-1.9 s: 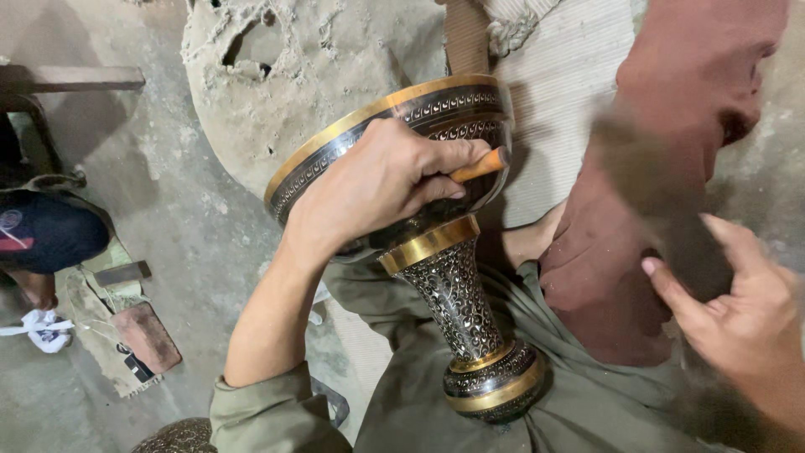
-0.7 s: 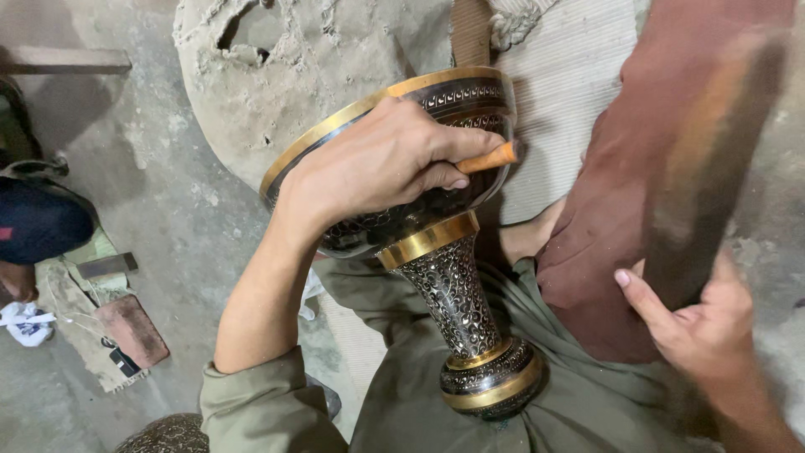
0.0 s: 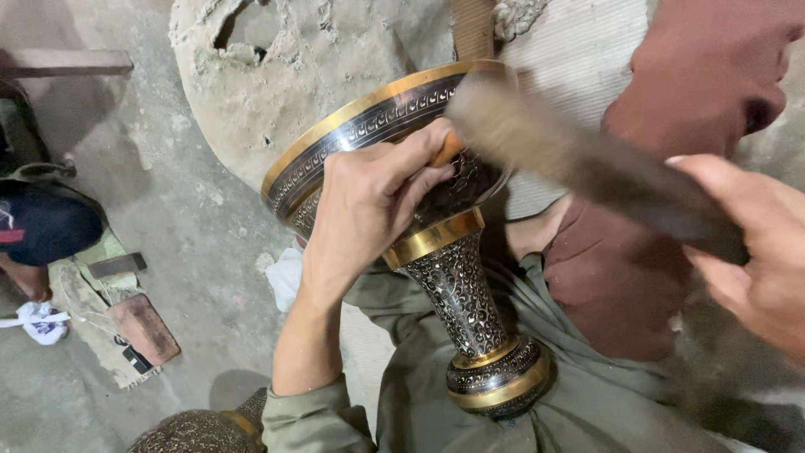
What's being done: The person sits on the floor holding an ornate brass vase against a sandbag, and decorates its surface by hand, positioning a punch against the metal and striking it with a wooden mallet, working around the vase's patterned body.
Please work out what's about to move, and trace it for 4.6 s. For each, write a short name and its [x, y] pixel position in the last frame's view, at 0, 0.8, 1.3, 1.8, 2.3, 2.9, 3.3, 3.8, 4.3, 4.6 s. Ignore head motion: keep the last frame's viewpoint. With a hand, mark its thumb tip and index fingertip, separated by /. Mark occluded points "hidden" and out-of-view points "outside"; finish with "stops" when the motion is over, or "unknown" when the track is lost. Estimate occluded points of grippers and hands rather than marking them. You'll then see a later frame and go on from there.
orange metal punch: [444, 150] [421, 151] [406, 152] [439, 154] [474, 180] [474, 161] [453, 156] hidden hidden hidden
flat wooden mallet stick: [601, 170] [538, 220] [665, 154] [603, 181] [701, 213] [695, 191] [691, 155] [585, 156] [521, 222] [527, 229]
left hand: [444, 174]/[445, 124] [415, 195]/[388, 179] [420, 170]/[406, 133] [443, 181]/[454, 122] [456, 197]/[494, 160] [453, 180]/[487, 140] [446, 175]/[464, 127] [408, 177]/[395, 151] [403, 205]/[383, 197] [400, 211]/[378, 188]
right hand: [686, 224]/[690, 165] [663, 195]/[602, 143] [644, 228]/[674, 180] [673, 226]/[687, 178] [634, 269]/[674, 226] [627, 272]/[683, 227] [668, 246]/[698, 195] [695, 200]/[659, 146] [697, 213]/[656, 156] [712, 219]/[655, 170]

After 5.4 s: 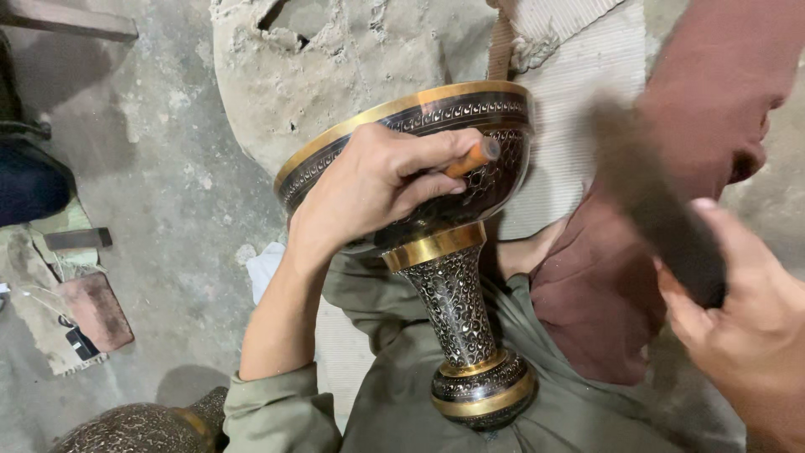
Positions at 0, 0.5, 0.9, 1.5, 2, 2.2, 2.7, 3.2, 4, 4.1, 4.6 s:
orange metal punch: [467, 161] [481, 174] [479, 169] [231, 178] [250, 195] [260, 182] [360, 144] [397, 115] [415, 141] [404, 138] [361, 129]
flat wooden mallet stick: [660, 208] [608, 250] [644, 230] [530, 273] [509, 297] [529, 286] [623, 216] [565, 190] [611, 184] [638, 115] [597, 50]
left hand: [458, 188]/[476, 134] [465, 199]/[503, 157] [465, 190]/[496, 151] [253, 179]/[236, 168] [271, 202]/[259, 176] [280, 201]/[248, 174] [379, 169]/[353, 119] [408, 152]/[390, 80] [412, 174]/[420, 122] [402, 169]/[400, 111] [380, 155]/[344, 106]
right hand: [651, 271]/[687, 221] [624, 302]/[658, 257] [628, 278]/[675, 231] [535, 335]/[539, 302] [512, 361]/[506, 332] [526, 349]/[523, 324] [572, 288]/[592, 255] [597, 255]/[607, 188] [621, 236]/[658, 174] [636, 222]/[654, 137] [734, 129]/[676, 17]

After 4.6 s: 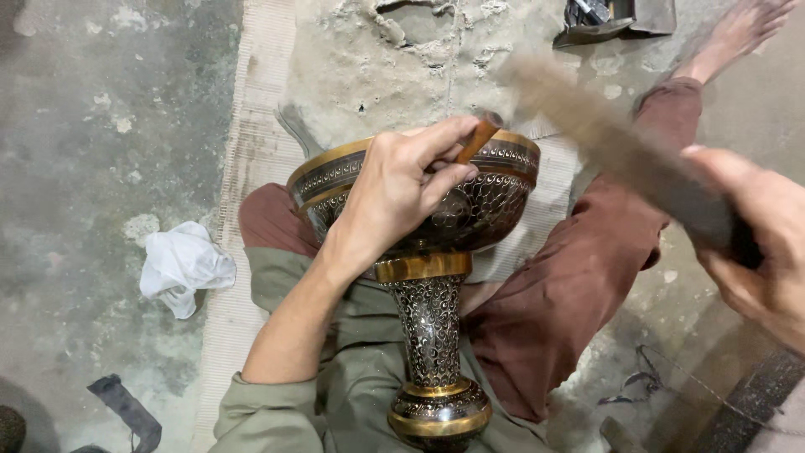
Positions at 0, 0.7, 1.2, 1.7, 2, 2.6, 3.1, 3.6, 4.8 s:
orange metal punch: [474, 142] [439, 141] [414, 140] [430, 143] [435, 147] [464, 146] [497, 172] [496, 180] [441, 146]
flat wooden mallet stick: [639, 157] [567, 172] [589, 173] [596, 81] [600, 134] [641, 146] [630, 223] [596, 251] [612, 105]
left hand: [474, 170]/[475, 118] [438, 170]/[422, 150] [434, 157]/[417, 115] [447, 159]/[425, 122] [453, 162]/[428, 122] [468, 175]/[462, 121] [482, 198]/[501, 153] [477, 201]/[507, 161] [448, 174]/[435, 127]
right hand: [707, 234]/[704, 156] [699, 174]/[655, 113] [703, 211]/[649, 138] [707, 140]/[659, 79] [721, 145]/[683, 88] [693, 221]/[707, 146] [655, 282]/[672, 227] [620, 307]/[638, 253] [713, 174]/[677, 125]

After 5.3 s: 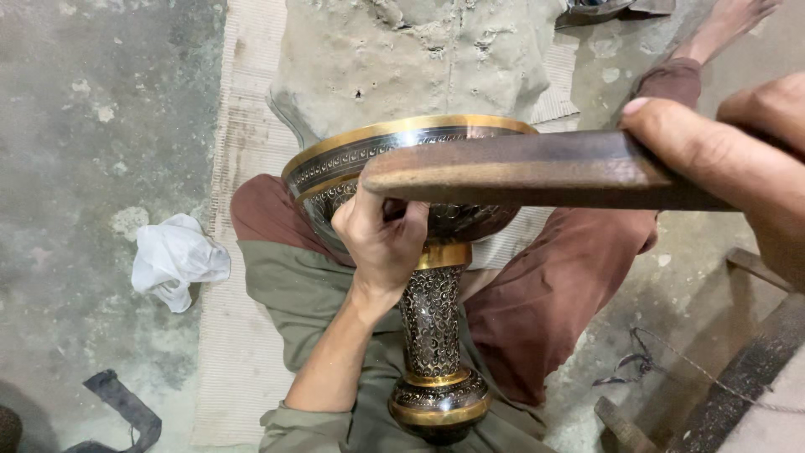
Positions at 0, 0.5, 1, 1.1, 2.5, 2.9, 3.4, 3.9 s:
orange metal punch: [443, 144] [442, 153] [477, 169] [487, 179] [451, 159] hidden hidden hidden
flat wooden mallet stick: [553, 170] [604, 136] [674, 155] [628, 214] [634, 137] [544, 182] [499, 199] [604, 208]
left hand: [420, 179]/[408, 155] [453, 178]/[441, 127] [466, 197]/[480, 147] [474, 202]/[496, 159] [449, 181]/[450, 132] [419, 192]/[395, 170] [412, 204]/[399, 206] [461, 204]/[465, 179]
right hand: [683, 150]/[656, 93] [712, 184]/[688, 118] [681, 244]/[698, 178] [673, 261]/[687, 205] [697, 216]/[694, 149] [676, 187]/[639, 135] [654, 210]/[609, 150] [706, 239]/[694, 171]

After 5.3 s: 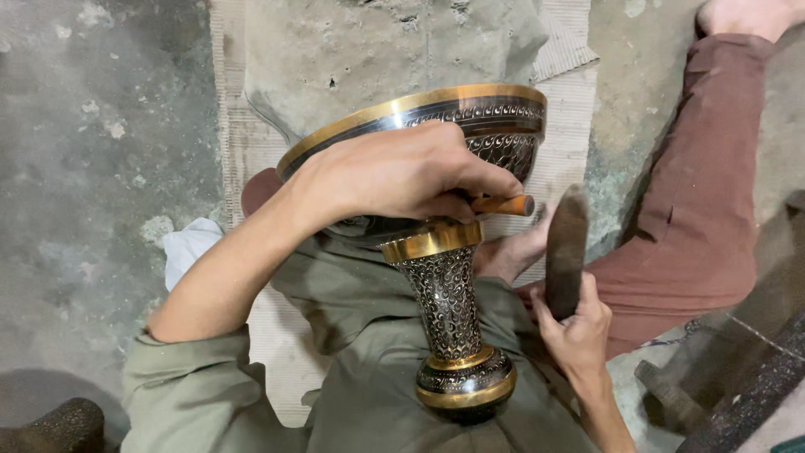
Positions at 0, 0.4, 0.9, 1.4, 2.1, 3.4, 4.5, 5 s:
orange metal punch: [501, 205] [505, 216] [498, 211] [404, 196] [449, 197] [521, 209] [446, 200] hidden
flat wooden mallet stick: [566, 255] [621, 267] [582, 253] [572, 197] [606, 194] [549, 254] [601, 227] [546, 218]
left hand: [471, 225]/[521, 196] [476, 225]/[522, 212] [463, 225]/[505, 203] [429, 195]/[406, 176] [446, 208]/[447, 184] [504, 213]/[555, 200] [457, 201]/[452, 190] [443, 214]/[416, 200]
right hand: [538, 295]/[559, 274] [559, 282]/[589, 264] [599, 288]/[626, 256] [640, 254]/[629, 195] [697, 242]/[684, 172] [563, 292]/[585, 255] [673, 263]/[670, 205] [702, 240]/[670, 172]

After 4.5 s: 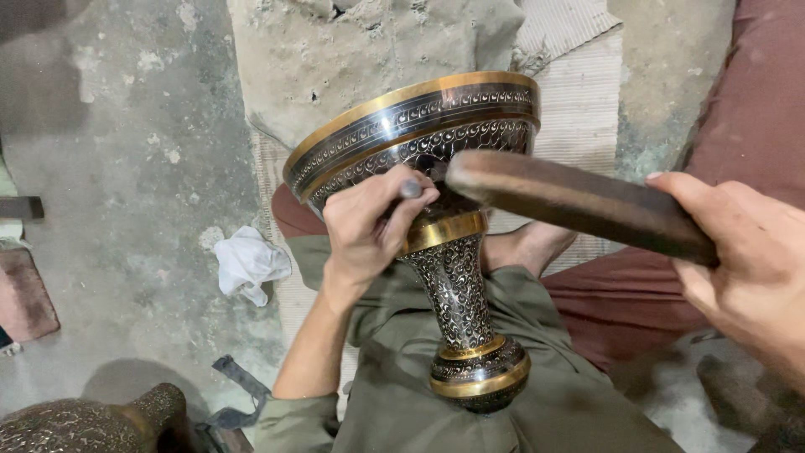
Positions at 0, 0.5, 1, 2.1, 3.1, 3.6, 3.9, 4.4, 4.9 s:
orange metal punch: [414, 190] hidden hidden [498, 181] [487, 184] [437, 191] [408, 194] [414, 192] hidden
flat wooden mallet stick: [585, 205] [518, 200] [563, 208] [578, 234] [638, 221] [587, 206] [578, 186] [535, 222] [577, 200]
left hand: [428, 190]/[416, 180] [420, 204]/[389, 193] [430, 203]/[433, 186] [485, 200]/[513, 166] [471, 201]/[491, 162] [454, 196]/[458, 163] [437, 180]/[423, 183] [434, 199]/[430, 178] [444, 198]/[441, 189]
right hand: [669, 237]/[651, 176] [688, 210]/[633, 141] [681, 222]/[652, 152] [588, 276]/[603, 233] [637, 251]/[663, 201] [668, 237]/[650, 173] [663, 228]/[637, 157] [693, 204]/[637, 147] [703, 234]/[666, 159]

